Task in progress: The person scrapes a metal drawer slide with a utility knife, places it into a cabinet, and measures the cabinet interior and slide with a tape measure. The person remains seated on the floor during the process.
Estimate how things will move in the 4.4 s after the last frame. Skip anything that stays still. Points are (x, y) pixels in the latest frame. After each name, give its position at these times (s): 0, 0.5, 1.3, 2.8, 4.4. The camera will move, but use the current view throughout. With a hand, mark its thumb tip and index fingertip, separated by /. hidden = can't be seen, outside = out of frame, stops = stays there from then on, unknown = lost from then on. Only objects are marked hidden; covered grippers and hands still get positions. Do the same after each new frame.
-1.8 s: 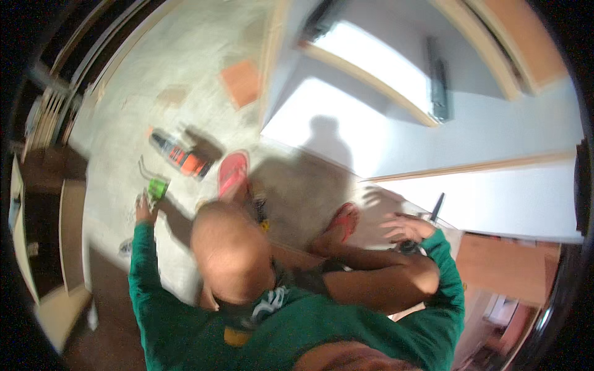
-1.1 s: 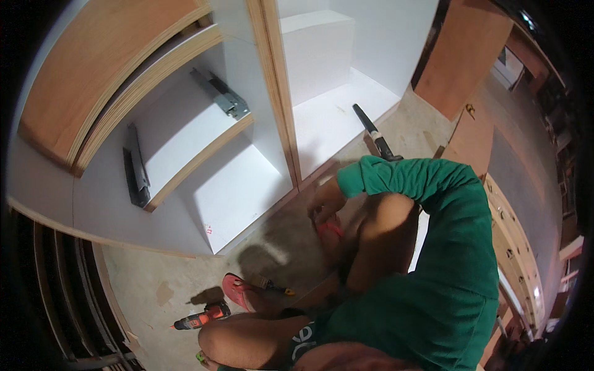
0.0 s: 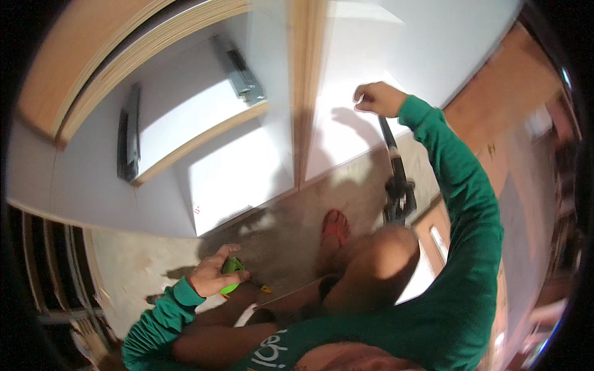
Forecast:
green tape measure with yellow blade: (231, 275) (251, 260) (243, 271) (241, 302) (170, 197)
white and plywood drawer box: (360, 51) hidden hidden (376, 97) (369, 105)
left hand: (247, 279)/(238, 249) (262, 264)/(253, 250) (257, 276)/(249, 256) (255, 314)/(247, 281) (234, 230)/(242, 193)
right hand: (355, 107)/(357, 102) (280, 43)/(283, 39) (290, 78)/(292, 72) (344, 145)/(346, 141) (352, 177)/(348, 176)

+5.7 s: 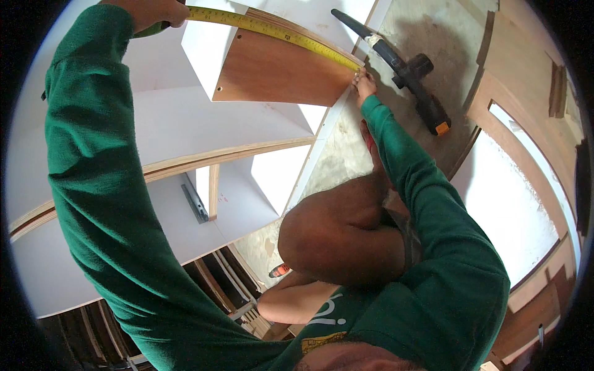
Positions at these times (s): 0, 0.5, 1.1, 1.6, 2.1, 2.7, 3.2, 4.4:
green tape measure with yellow blade: (153, 26) (151, 20) (176, 15) (223, 226) (283, 271) (272, 286) (289, 310) (294, 273)
left hand: (184, 22)/(191, 8) (169, 17)/(165, 16) (181, 12)/(166, 23) (221, 238)/(209, 227) (295, 272)/(299, 246) (286, 279)/(284, 269) (316, 301)/(317, 297) (285, 274)/(285, 266)
right hand: (361, 66)/(357, 72) (362, 66)/(358, 72) (363, 67)/(358, 71) (379, 70)/(367, 68) (234, 17)/(248, 31) (221, 191)/(233, 191) (197, 149)/(202, 152) (196, 115)/(200, 116)

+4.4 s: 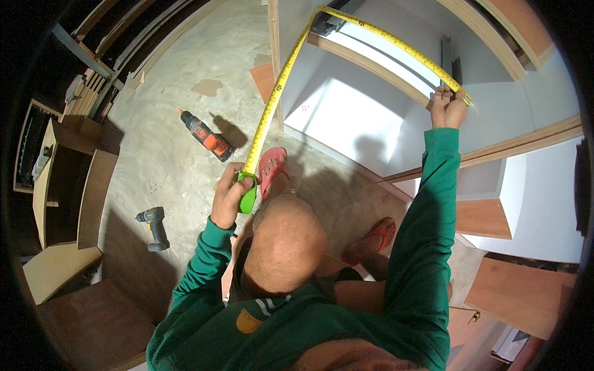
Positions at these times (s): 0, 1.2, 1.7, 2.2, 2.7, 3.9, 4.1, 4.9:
green tape measure with yellow blade: (246, 192) (245, 185) (243, 184) (242, 185) (253, 230) (400, 320) (407, 337) (409, 353)
left hand: (246, 183)/(248, 171) (245, 170)/(247, 162) (243, 171)/(246, 162) (238, 169)/(241, 163) (208, 197)/(213, 186) (418, 305)/(412, 306) (419, 325)/(417, 316) (422, 340)/(420, 336)
right hand: (460, 91)/(454, 88) (460, 91)/(453, 88) (458, 90)/(451, 88) (456, 87)/(448, 84) (546, 162)/(536, 131) (504, 174)/(506, 174) (500, 178)/(507, 172) (499, 184)/(500, 173)

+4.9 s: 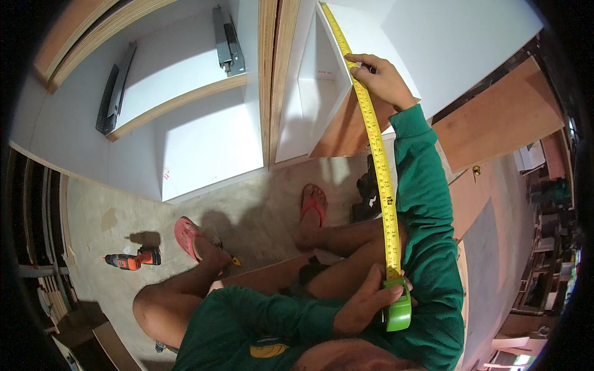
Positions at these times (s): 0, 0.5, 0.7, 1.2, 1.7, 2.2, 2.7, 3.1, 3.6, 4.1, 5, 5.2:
left hand: (397, 287)/(401, 277) (395, 289)/(402, 275) (393, 289)/(400, 275) (383, 288)/(401, 275) stops

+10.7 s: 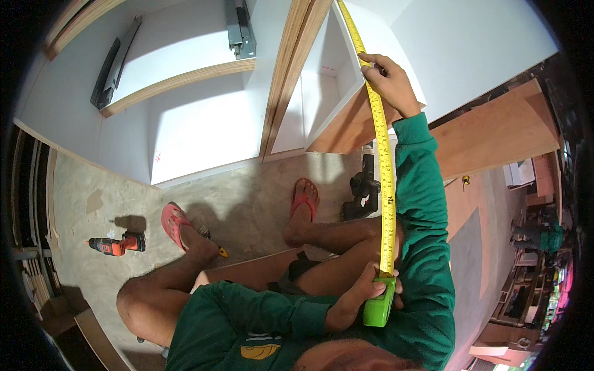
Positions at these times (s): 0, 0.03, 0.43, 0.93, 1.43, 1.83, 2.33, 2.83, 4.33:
green tape measure with yellow blade: (379, 303) (379, 303) (380, 299) (380, 298) (379, 298) (378, 297) (276, 247) (153, 216) (118, 208)
left hand: (378, 285)/(395, 274) (378, 285)/(394, 274) (380, 281)/(395, 271) (383, 278)/(396, 269) (380, 280)/(395, 269) (379, 277)/(394, 268) (280, 238)/(278, 218) (147, 205)/(149, 192) (122, 215)/(119, 181)
right hand: (364, 69)/(361, 57) (364, 69)/(361, 57) (364, 67)/(361, 54) (364, 66)/(362, 55) (363, 66)/(361, 55) (363, 65)/(361, 54) (408, 49)/(412, 42) (424, 77)/(434, 66) (439, 146)/(437, 135)

